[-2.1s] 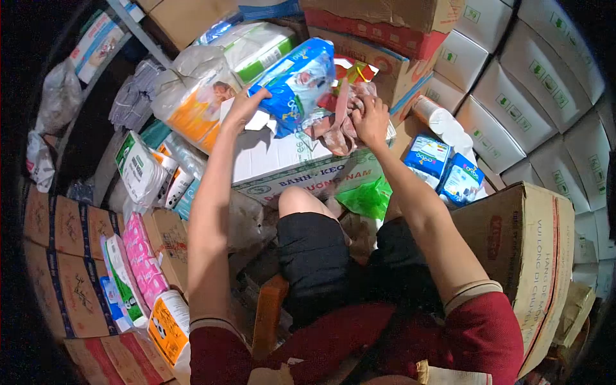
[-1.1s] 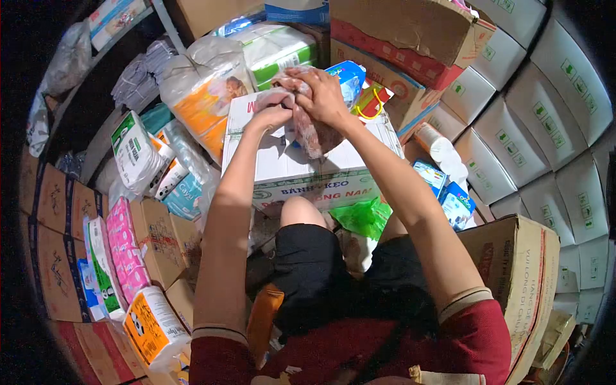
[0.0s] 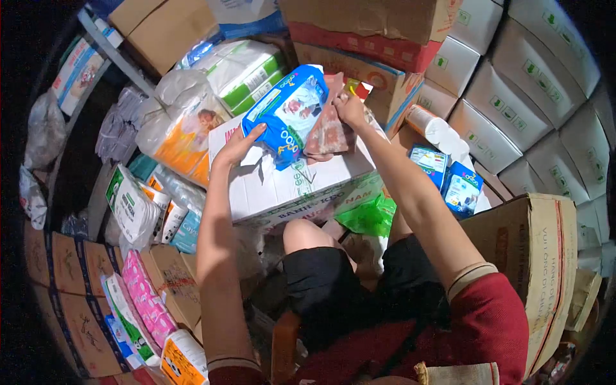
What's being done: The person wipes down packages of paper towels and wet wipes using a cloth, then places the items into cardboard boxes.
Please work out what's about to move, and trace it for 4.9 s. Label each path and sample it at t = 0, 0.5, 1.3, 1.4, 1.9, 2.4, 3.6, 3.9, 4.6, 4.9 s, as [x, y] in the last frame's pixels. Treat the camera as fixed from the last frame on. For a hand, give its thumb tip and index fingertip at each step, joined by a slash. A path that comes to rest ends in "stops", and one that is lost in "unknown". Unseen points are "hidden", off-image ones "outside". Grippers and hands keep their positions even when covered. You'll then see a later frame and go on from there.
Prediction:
blue Kogoo wipes pack: [289, 112] [270, 132] [266, 122] [258, 123] [283, 122] [134, 270] [142, 321] stops
pink patterned cloth: [329, 123] [290, 122] [325, 164] [331, 163] [334, 161] [335, 160] [344, 158] [342, 162] [353, 154] [355, 153]
left hand: [266, 125]/[264, 118] [261, 127]/[264, 124] [251, 133]/[249, 127] [250, 136]/[239, 131] [287, 145]/[257, 138] [121, 277]/[125, 266] [135, 268]/[121, 264] [221, 166]/[209, 147] [345, 135]/[340, 126] [346, 134]/[341, 125]
right hand: [334, 99]/[342, 96] [293, 122]/[290, 93] [333, 157]/[327, 138] [344, 147]/[342, 131] [342, 147]/[344, 130] [344, 145]/[351, 128] [354, 150]/[354, 145] [348, 154]/[347, 138] [442, 145]/[440, 142] [449, 200]/[444, 202]

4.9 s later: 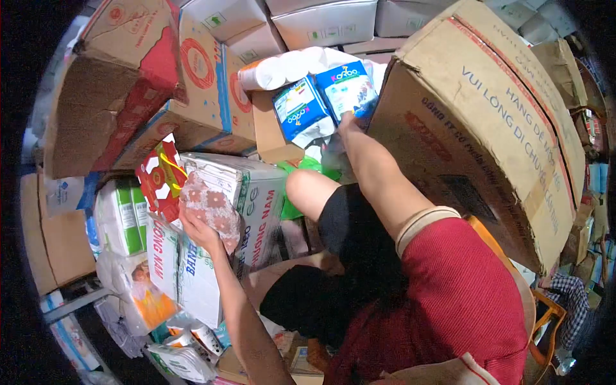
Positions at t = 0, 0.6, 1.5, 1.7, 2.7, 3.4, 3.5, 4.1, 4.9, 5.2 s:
blue Kogoo wipes pack: [347, 90] [346, 93] [345, 66] [292, 35] [181, 241] [190, 258] [186, 259] [169, 257] [183, 262] [184, 257]
pink patterned cloth: [211, 207] [210, 208] [209, 200] [208, 207] [181, 272] [167, 239] [173, 253] [190, 262] [175, 275] [186, 295]
left hand: [186, 211]/[181, 202] [186, 211]/[181, 204] [186, 212]/[184, 207] [189, 212]/[187, 213] [171, 249]/[152, 260] [155, 219]/[145, 218] [154, 237]/[145, 234] [192, 223]/[166, 220] [159, 278]/[150, 278] [181, 299]/[168, 302]
right hand: [347, 110]/[346, 115] [350, 115]/[347, 119] [337, 51]/[329, 60] [291, 23]/[280, 40] [180, 217]/[176, 203] [181, 206]/[186, 204] [180, 209]/[187, 207] [180, 196]/[190, 203] [182, 219]/[182, 207] [182, 217]/[182, 203]

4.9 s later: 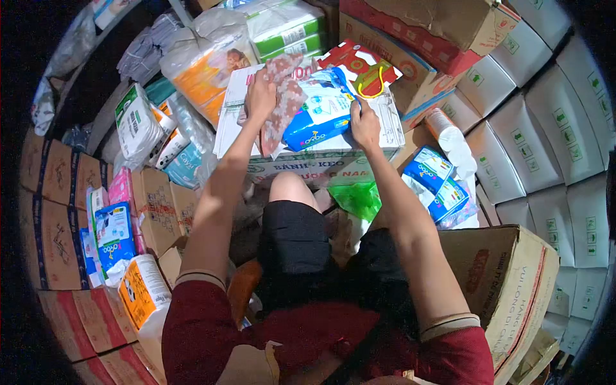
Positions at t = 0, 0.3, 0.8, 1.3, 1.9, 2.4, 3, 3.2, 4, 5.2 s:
blue Kogoo wipes pack: [318, 111] [317, 109] [300, 129] [316, 104] [318, 90] [301, 95] [311, 88] [308, 93] [317, 90] [305, 96]
pink patterned cloth: [278, 100] [267, 117] [361, 117] [381, 118] [378, 119] [338, 88] [311, 80] [323, 72] [300, 102] [335, 79]
left hand: [270, 83]/[265, 71] [260, 112]/[250, 96] [317, 97]/[299, 57] [310, 140]/[313, 102] [270, 70]/[276, 80] [270, 109]/[266, 99] [270, 111]/[265, 103] [270, 111]/[266, 103] stops
right hand: [355, 104]/[359, 100] [354, 102]/[358, 98] [389, 75]/[387, 68] [364, 119]/[387, 98] [377, 117]/[392, 106] [325, 89]/[338, 67] [275, 76]/[283, 55] [304, 61]/[321, 47] [305, 112]/[306, 86] [319, 59]/[328, 45]

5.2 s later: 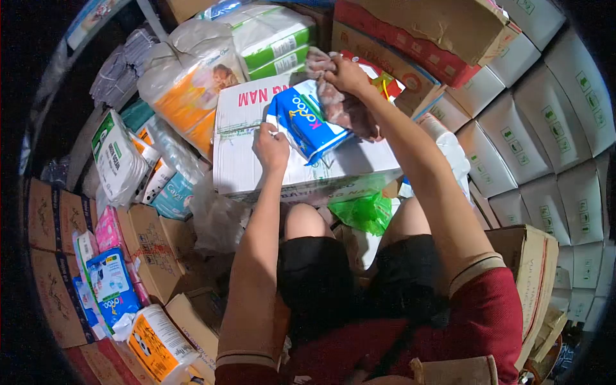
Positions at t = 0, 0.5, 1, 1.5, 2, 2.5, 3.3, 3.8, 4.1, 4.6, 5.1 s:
blue Kogoo wipes pack: [312, 117] [315, 111] [315, 112] [318, 110] [319, 110] [335, 71] [289, 128] [303, 126] [295, 139] [302, 127] [305, 134]
pink patterned cloth: [342, 96] [354, 127] [363, 115] [382, 110] [387, 122] [405, 123] [316, 149] [291, 119] [306, 115] [354, 132] [357, 144]
left hand: [276, 134]/[273, 130] [277, 135]/[274, 131] [277, 133]/[274, 130] [276, 134]/[273, 130] [292, 108]/[286, 108] [316, 104]/[328, 78] [246, 127]/[249, 128] [255, 130]/[253, 130] [257, 129]/[254, 131] [259, 129]/[258, 129] [284, 127]/[268, 127]
right hand: [324, 75]/[332, 59] [338, 143]/[351, 119] [367, 122]/[358, 98] [374, 119]/[394, 94] [374, 134]/[402, 117] [401, 126]/[422, 129] [304, 133]/[313, 95] [269, 98]/[276, 82] [292, 83]/[304, 70] [355, 122]/[369, 111] [366, 142]/[376, 124]

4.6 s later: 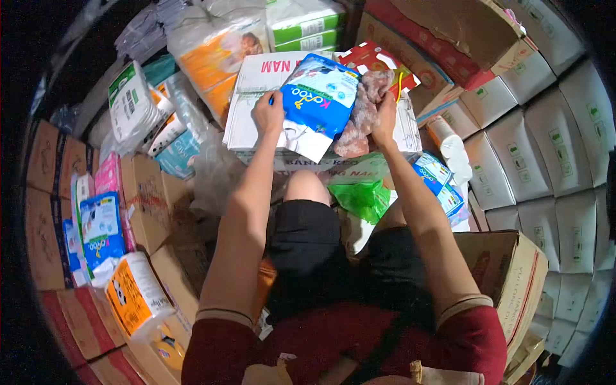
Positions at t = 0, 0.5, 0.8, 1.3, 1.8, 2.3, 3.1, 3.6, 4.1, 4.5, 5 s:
blue Kogoo wipes pack: [319, 98] [321, 102] [324, 104] [196, 156] [71, 293] [108, 291] hidden hidden hidden hidden hidden
pink patterned cloth: [366, 111] [367, 121] [372, 124] [359, 126] [357, 122] [355, 125] [373, 144] [366, 147] [360, 131] [366, 133] [358, 122]
left hand: [278, 92]/[276, 93] [303, 92]/[287, 92] [305, 91]/[286, 90] [156, 145]/[162, 127] [70, 316]/[74, 330] [99, 306]/[96, 300] [278, 96]/[267, 63] [391, 122]/[384, 97] [387, 117]/[374, 95] [385, 110]/[368, 84] [367, 98]/[357, 81]
right hand: [368, 101]/[383, 94] [376, 121]/[387, 106] [370, 120]/[388, 101] [373, 113]/[383, 103] [373, 114]/[383, 102] [371, 114]/[383, 102] [380, 124]/[388, 105] [466, 151]/[466, 153] [449, 182]/[446, 172] [432, 339]/[425, 307] [447, 328]/[449, 318]

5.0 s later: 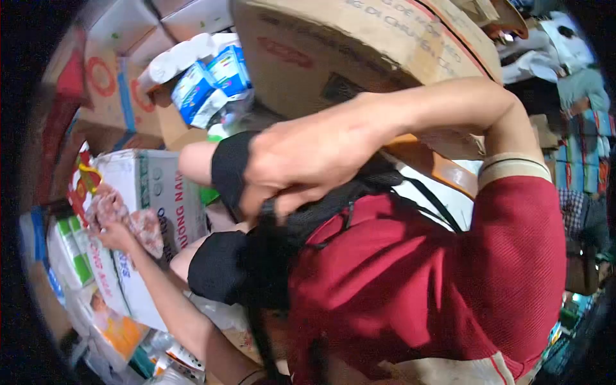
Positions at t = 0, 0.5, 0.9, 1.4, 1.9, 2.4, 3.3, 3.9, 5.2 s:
pink patterned cloth: [123, 218] [125, 222] [127, 226] [129, 232] [129, 232] [129, 232] [129, 232] [129, 232] [122, 224]
right hand: [282, 220]/[264, 211] [286, 237]/[253, 234] [279, 226]/[252, 223] [273, 246]/[247, 248] [284, 244]/[256, 251] [285, 249]/[258, 259] [267, 220]/[258, 221] [295, 256]/[282, 242] [179, 177]/[192, 177]

